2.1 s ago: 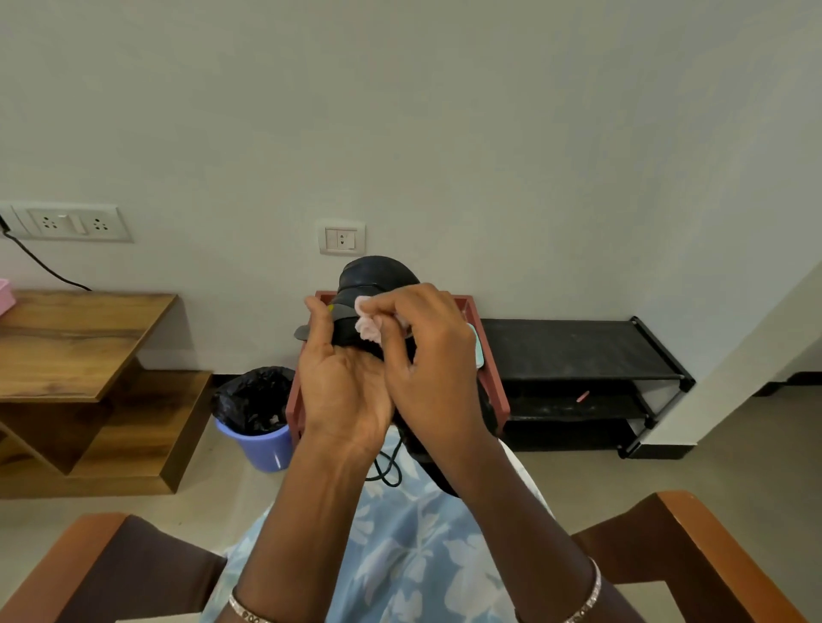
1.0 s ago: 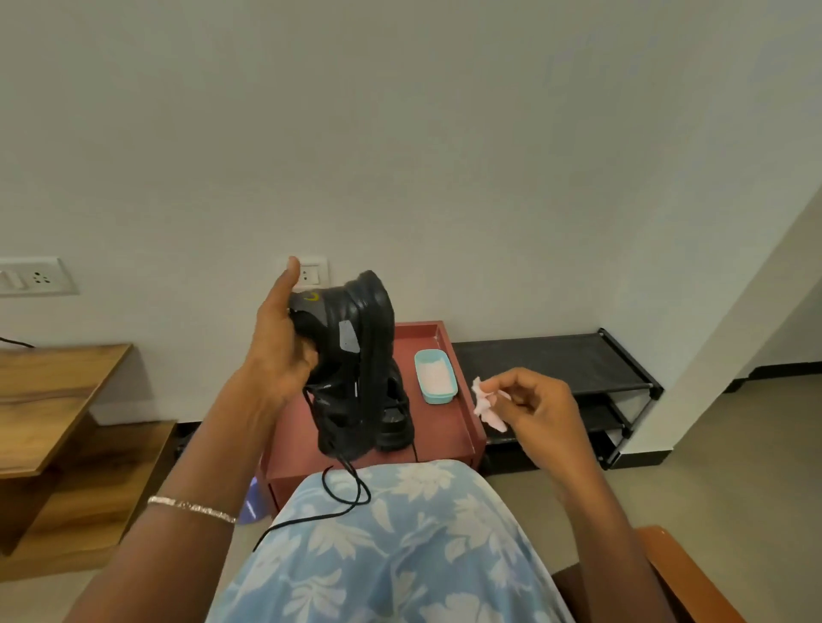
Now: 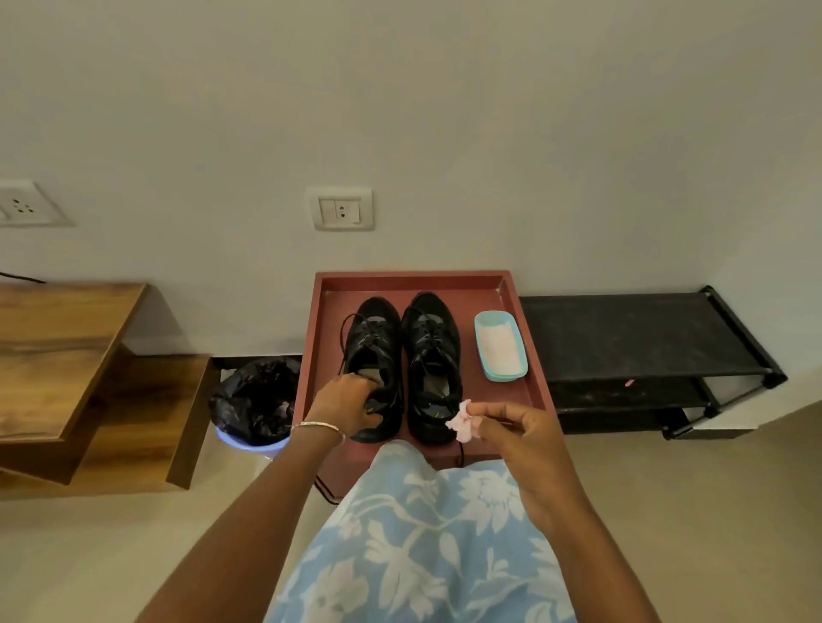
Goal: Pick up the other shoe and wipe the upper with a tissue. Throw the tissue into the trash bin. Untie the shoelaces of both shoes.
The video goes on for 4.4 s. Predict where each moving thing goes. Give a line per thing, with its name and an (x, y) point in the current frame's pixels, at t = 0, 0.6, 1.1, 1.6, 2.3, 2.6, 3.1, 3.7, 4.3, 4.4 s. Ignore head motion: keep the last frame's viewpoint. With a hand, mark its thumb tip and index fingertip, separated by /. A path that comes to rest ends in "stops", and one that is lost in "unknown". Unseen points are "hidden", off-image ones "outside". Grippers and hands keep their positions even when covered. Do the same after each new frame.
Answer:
crumpled pink tissue: (464, 421) (285, 362) hidden hidden hidden hidden hidden hidden hidden hidden
black shoelace: (432, 339) (432, 339) (432, 339) (432, 339) (446, 338) (496, 320) (484, 384) (433, 344) stops
left hand: (376, 417)/(374, 398) (239, 383)/(251, 383) (213, 393)/(218, 389) (384, 346)/(387, 348) (428, 354)/(421, 338) (426, 355)/(424, 335) (415, 335)/(424, 334) (415, 342)/(419, 334) (422, 343)/(424, 334) (423, 343)/(424, 335)
right hand: (474, 420)/(472, 406) (292, 355)/(293, 353) (300, 349)/(294, 343) (469, 360)/(468, 354) (451, 312)/(454, 307) (520, 284)/(516, 270) (548, 351)/(554, 351) (443, 340)/(439, 335) stops

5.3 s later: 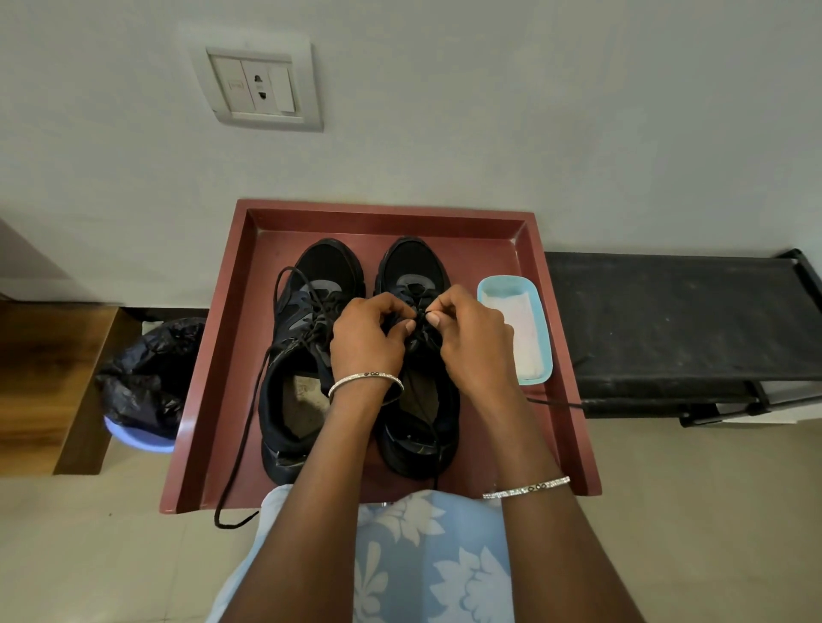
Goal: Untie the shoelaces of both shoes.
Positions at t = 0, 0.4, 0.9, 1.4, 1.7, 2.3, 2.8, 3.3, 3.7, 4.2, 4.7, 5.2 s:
left hand: (412, 320)/(415, 312) (403, 317)/(408, 315) (392, 309)/(407, 306) (422, 338)/(394, 289) (429, 346)/(386, 284) (428, 340)/(366, 275) (428, 337)/(365, 277) (399, 318)/(407, 312) (399, 304)/(409, 305) (393, 317)/(401, 308) (399, 309)/(401, 307) (377, 338)/(382, 309)
right hand: (436, 311)/(436, 311) (436, 310)/(437, 313) (438, 318)/(435, 314) (439, 306)/(437, 304) (432, 321)/(430, 315) (444, 310)/(435, 310) (435, 310)/(430, 308) (433, 319)/(430, 310) (435, 313)/(435, 314) (434, 313)/(434, 316) (437, 312)/(435, 313) (444, 326)/(445, 332)

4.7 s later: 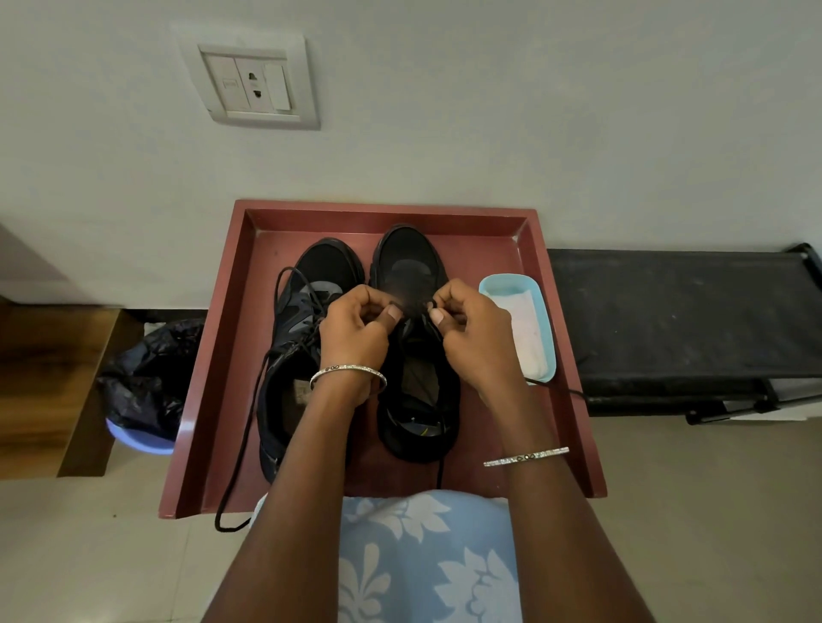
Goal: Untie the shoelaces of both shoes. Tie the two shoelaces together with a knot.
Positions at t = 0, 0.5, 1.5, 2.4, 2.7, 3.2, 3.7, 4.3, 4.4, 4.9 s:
black sneaker: (415, 344) (415, 344) (416, 344) (419, 380) (416, 352) (414, 334) (418, 353) (419, 378) stops
black shoelace: (416, 312) (418, 323) (533, 111) (421, 349) (376, 296) outside hidden hidden hidden hidden
left hand: (399, 309)/(401, 307) (377, 339)/(381, 309) (456, 356)/(399, 302) (334, 319)/(390, 339) (313, 126)/(351, 193) unknown
right hand: (437, 311)/(435, 313) (444, 326)/(446, 332) outside (471, 349)/(476, 368) (366, 364)/(453, 348) (383, 354)/(453, 324) (402, 345)/(436, 359) unknown

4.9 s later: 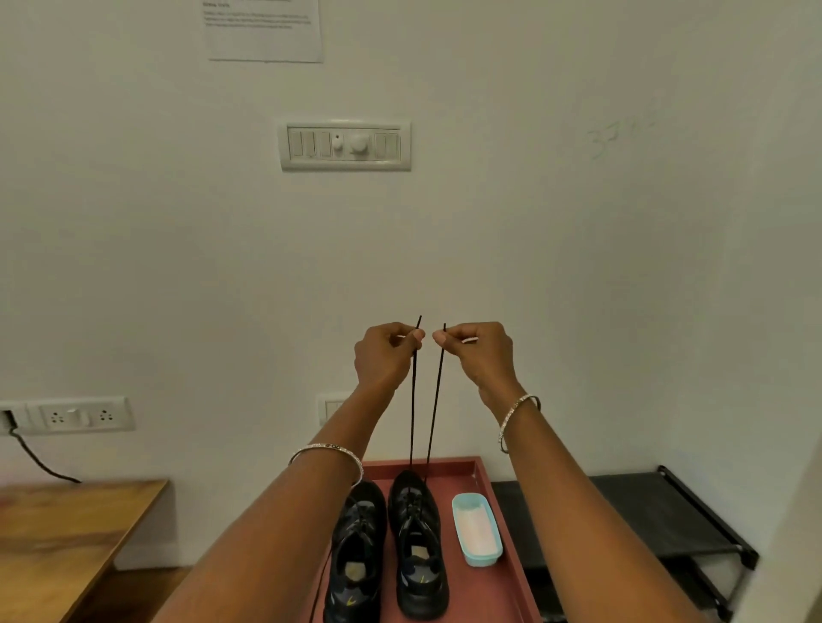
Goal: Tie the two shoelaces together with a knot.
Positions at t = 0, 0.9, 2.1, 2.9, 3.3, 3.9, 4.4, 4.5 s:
black shoelace: (415, 405) (419, 399) (428, 431) (420, 389) (424, 426) (416, 511) (417, 524) (417, 521)
left hand: (422, 329)/(421, 335) (422, 325)/(426, 326) (415, 358)/(440, 353) (415, 331)/(419, 330) (358, 367)/(361, 367) (270, 468)/(261, 464) (376, 506)/(382, 495) (397, 524)/(404, 515)
right hand: (436, 333)/(440, 333) (429, 324)/(431, 330) (440, 359)/(441, 355) (440, 337)/(433, 353) (507, 398)/(510, 402) (570, 553)/(574, 565) (480, 537)/(490, 542) (446, 524)/(452, 523)

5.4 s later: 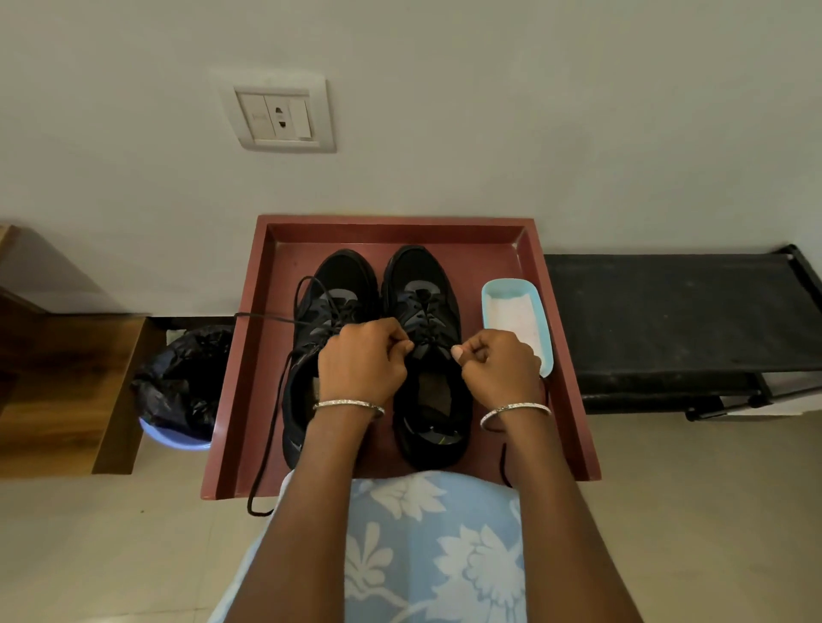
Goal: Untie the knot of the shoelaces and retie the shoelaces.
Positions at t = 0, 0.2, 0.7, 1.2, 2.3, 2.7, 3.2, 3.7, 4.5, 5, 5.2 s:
black shoelace: (430, 346) (432, 345) (425, 333) (431, 308) (428, 309) (429, 316) (435, 320) (428, 324) (434, 327) (431, 330) (426, 330)
left hand: (407, 341)/(401, 345) (419, 334)/(394, 347) (385, 309)/(393, 315) (417, 311)/(426, 302) (424, 312)/(419, 312) (421, 320)/(422, 318) (421, 317)/(418, 319) (407, 317)/(407, 320) (408, 317)/(411, 310) (411, 325)/(411, 331) (403, 317)/(409, 326)
right hand: (452, 351)/(461, 364) (448, 332)/(456, 359) (477, 310)/(467, 321) (443, 313)/(434, 299) (431, 305)/(426, 307) (437, 307)/(432, 302) (444, 322)/(445, 315) (446, 333)/(449, 337) (465, 322)/(465, 333) (421, 363)/(443, 327) (408, 357)/(443, 324)

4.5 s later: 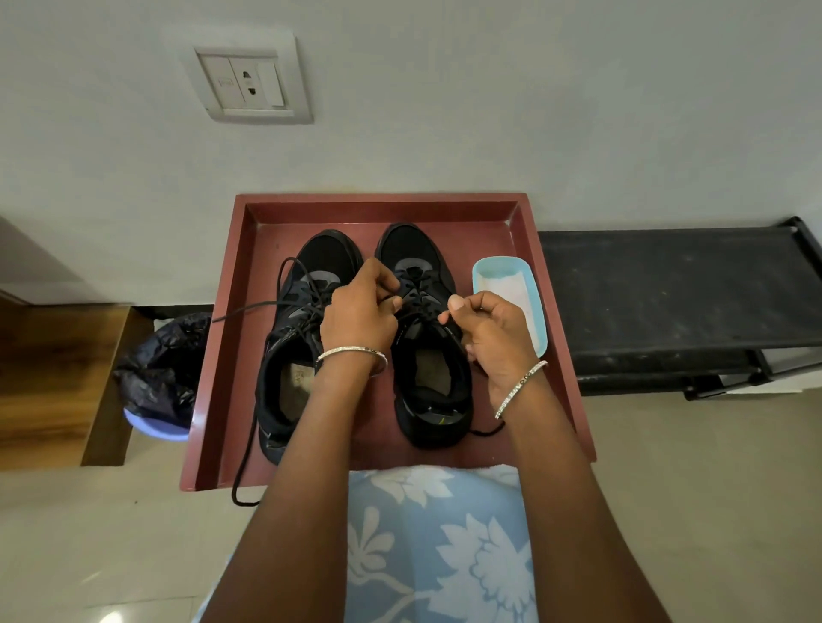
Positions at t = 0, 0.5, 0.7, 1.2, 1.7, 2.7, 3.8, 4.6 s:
black sneaker: (303, 339) (303, 339) (303, 339) (303, 339) (298, 338) (330, 336) (339, 332) (339, 332)
black sneaker: (424, 334) (420, 334) (417, 335) (416, 338) (409, 336) (348, 323) stops
black shoelace: (304, 306) (304, 306) (304, 306) (304, 306) (288, 292) (352, 281) (334, 291) (335, 293)
left hand: (394, 297)/(396, 289) (396, 306)/(396, 311) (388, 298)/(394, 307) (389, 335)/(379, 338) (336, 321)/(343, 328) (325, 341)/(311, 316) (326, 298)/(332, 293) (329, 300)/(329, 294)
right hand: (453, 300)/(452, 313) (407, 345)/(430, 307) (392, 338)/(430, 304) (430, 344)/(432, 299) (433, 321)/(431, 285) (404, 233)/(408, 226) (355, 293)/(345, 291) (355, 291)/(349, 295)

